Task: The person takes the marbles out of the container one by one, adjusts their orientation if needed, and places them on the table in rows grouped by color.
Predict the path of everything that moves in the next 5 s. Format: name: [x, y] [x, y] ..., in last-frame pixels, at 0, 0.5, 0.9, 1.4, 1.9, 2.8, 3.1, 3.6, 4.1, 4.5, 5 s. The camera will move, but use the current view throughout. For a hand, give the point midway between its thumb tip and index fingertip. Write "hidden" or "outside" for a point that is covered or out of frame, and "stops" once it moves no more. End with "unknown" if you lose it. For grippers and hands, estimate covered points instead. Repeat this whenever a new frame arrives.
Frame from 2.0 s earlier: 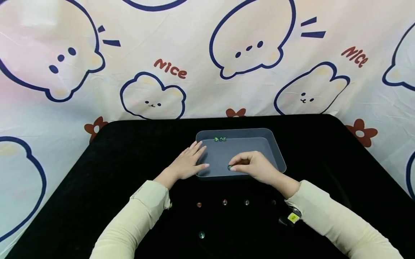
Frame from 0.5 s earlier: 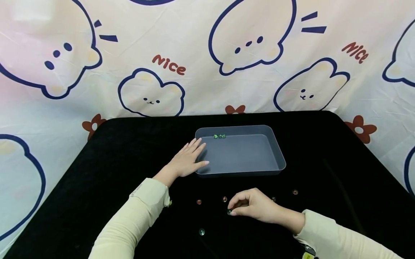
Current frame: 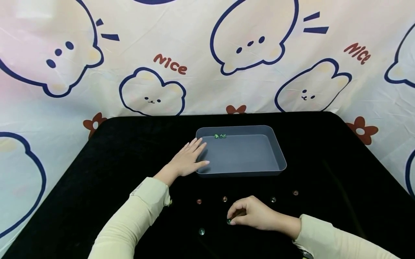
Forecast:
right hand: [224, 223] [225, 227] [225, 228] [224, 225] [224, 214] [226, 175] [229, 160] [227, 148] [224, 139] [224, 134] [223, 130]

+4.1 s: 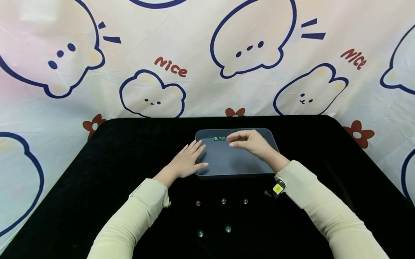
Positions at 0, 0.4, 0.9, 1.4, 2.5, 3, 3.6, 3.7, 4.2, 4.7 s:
right hand: [224, 141] [224, 136] [222, 132] [219, 128] [220, 135] [219, 138] [220, 140] [220, 140] [221, 138] [218, 134]

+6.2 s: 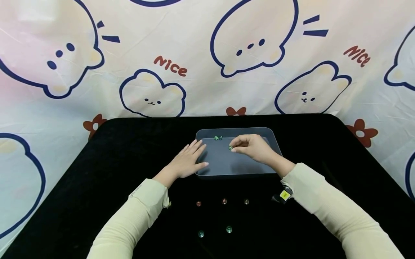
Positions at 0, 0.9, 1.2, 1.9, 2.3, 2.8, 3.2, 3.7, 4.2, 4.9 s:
green glass marble: [231, 147] [236, 167] [239, 176] [243, 193] [246, 204] [248, 220] [249, 224] [249, 226] stops
right hand: [226, 149] [232, 168] [234, 176] [238, 193] [242, 204] [244, 221] [244, 226] [244, 229] [245, 230] [244, 215]

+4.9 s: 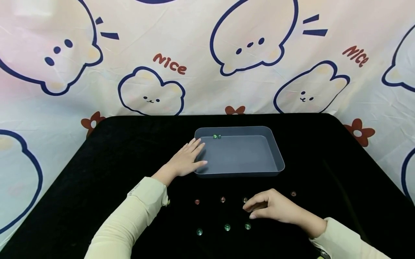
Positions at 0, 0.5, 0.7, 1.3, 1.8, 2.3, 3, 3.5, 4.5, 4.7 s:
right hand: [243, 214] [240, 194] [238, 187] [235, 165] [230, 149] [226, 138] [222, 130] [219, 128] [218, 133] [217, 135]

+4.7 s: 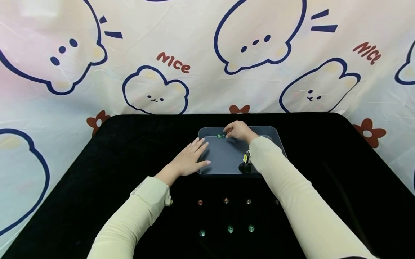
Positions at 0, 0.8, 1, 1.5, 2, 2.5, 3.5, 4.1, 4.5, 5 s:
dark green glass marble: [223, 136] [224, 136] [223, 137] [225, 139] [226, 138] [226, 134] [229, 138] [232, 147] [238, 153] [245, 161]
right hand: [221, 134] [219, 137] [219, 138] [221, 139] [221, 138] [220, 135] [222, 138] [226, 147] [233, 153] [240, 161]

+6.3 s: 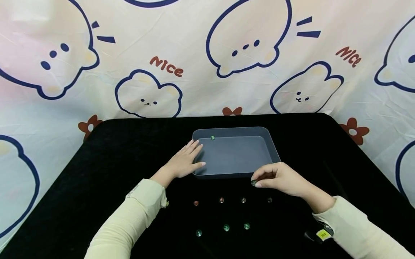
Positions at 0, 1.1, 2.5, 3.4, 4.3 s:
dark green glass marble: [254, 183] [269, 213] [276, 223] stops
right hand: [249, 183] [265, 214] [272, 225] [269, 212] [257, 179]

